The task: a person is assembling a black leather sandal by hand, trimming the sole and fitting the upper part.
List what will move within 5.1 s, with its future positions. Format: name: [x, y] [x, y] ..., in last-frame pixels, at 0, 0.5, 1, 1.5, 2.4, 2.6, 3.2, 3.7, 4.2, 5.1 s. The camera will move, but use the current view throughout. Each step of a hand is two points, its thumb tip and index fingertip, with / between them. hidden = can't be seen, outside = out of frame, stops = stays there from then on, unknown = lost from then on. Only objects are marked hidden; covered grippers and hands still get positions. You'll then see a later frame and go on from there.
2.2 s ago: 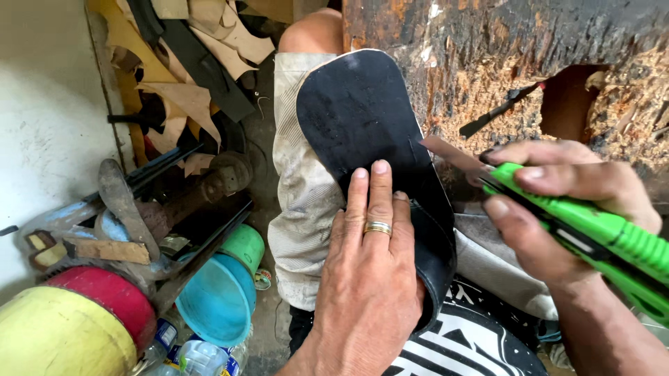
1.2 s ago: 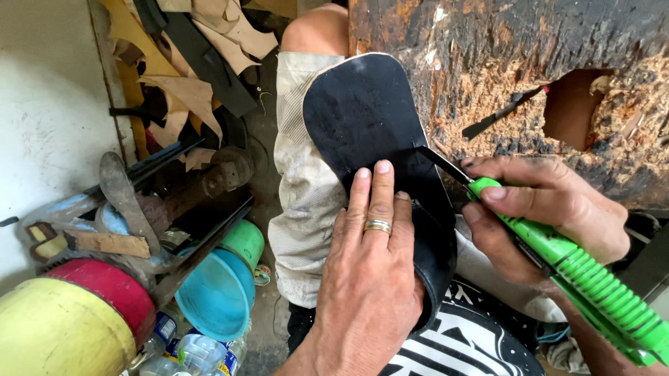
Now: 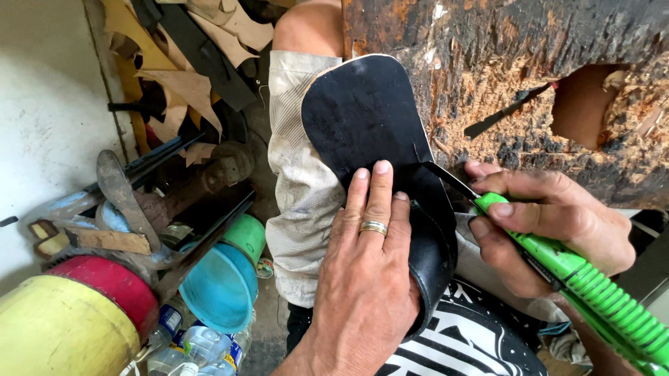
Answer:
green utility knife: [549, 259] [551, 263] [553, 274] [556, 283] [575, 229] [572, 229] [569, 228] [567, 226] [570, 228] [551, 250]
right hand: [483, 222]/[501, 210] [484, 231]/[497, 223] [488, 240]/[507, 233] [488, 243]/[510, 244] [492, 194]/[518, 177] [489, 192]/[521, 182] [493, 196]/[530, 186] [489, 187]/[510, 185] [495, 199]/[533, 186] [479, 209]/[504, 195]

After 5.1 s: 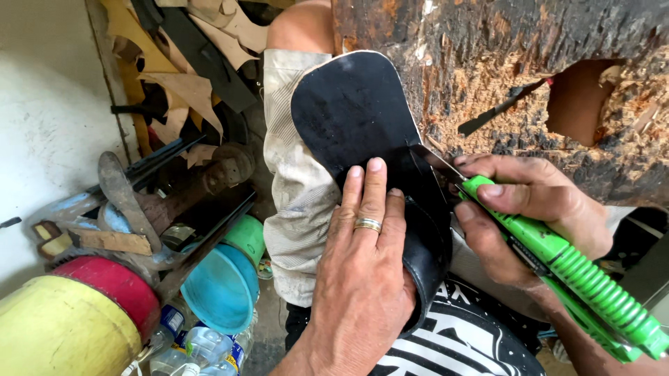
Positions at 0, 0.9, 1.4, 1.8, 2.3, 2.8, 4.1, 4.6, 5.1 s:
black leather sandal: [392, 170] [394, 170] [392, 169] [393, 170] [393, 170] [394, 168] [392, 169] [386, 209] [386, 231]
green utility knife: [541, 245] [538, 252] [535, 262] [541, 264] [562, 212] [554, 218] [549, 252] [586, 228] [606, 227]
left hand: [403, 251]/[398, 192] [400, 243]/[399, 189] [399, 241]/[397, 187] [400, 240]/[396, 187] [395, 249]/[398, 189] [393, 249]/[399, 188] [392, 245]/[398, 187] [339, 247]/[302, 184] [342, 253]/[336, 204]
right hand: [470, 205]/[494, 191] [475, 225]/[492, 212] [480, 234]/[495, 212] [476, 228]/[500, 225] [487, 185]/[528, 171] [480, 189]/[508, 175] [477, 220]/[505, 219] [523, 239]/[550, 209] [551, 242]/[573, 210]

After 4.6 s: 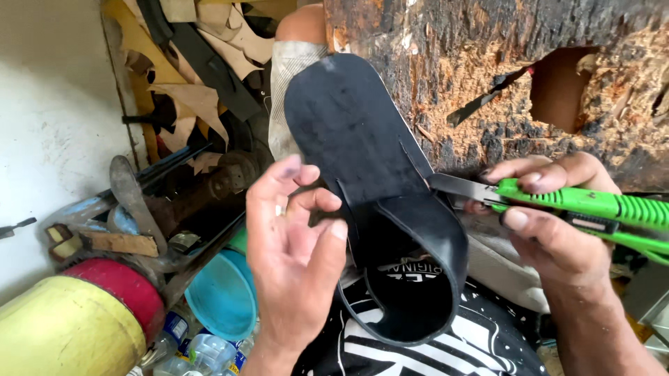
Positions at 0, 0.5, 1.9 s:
black leather sandal: [380, 190] [380, 207] [392, 195]
green utility knife: [570, 206] [589, 204] outside
left hand: [337, 226]/[302, 168] [339, 227]/[334, 186] [377, 189]/[375, 201]
right hand: [513, 220]/[536, 189] [539, 222]/[558, 190] outside

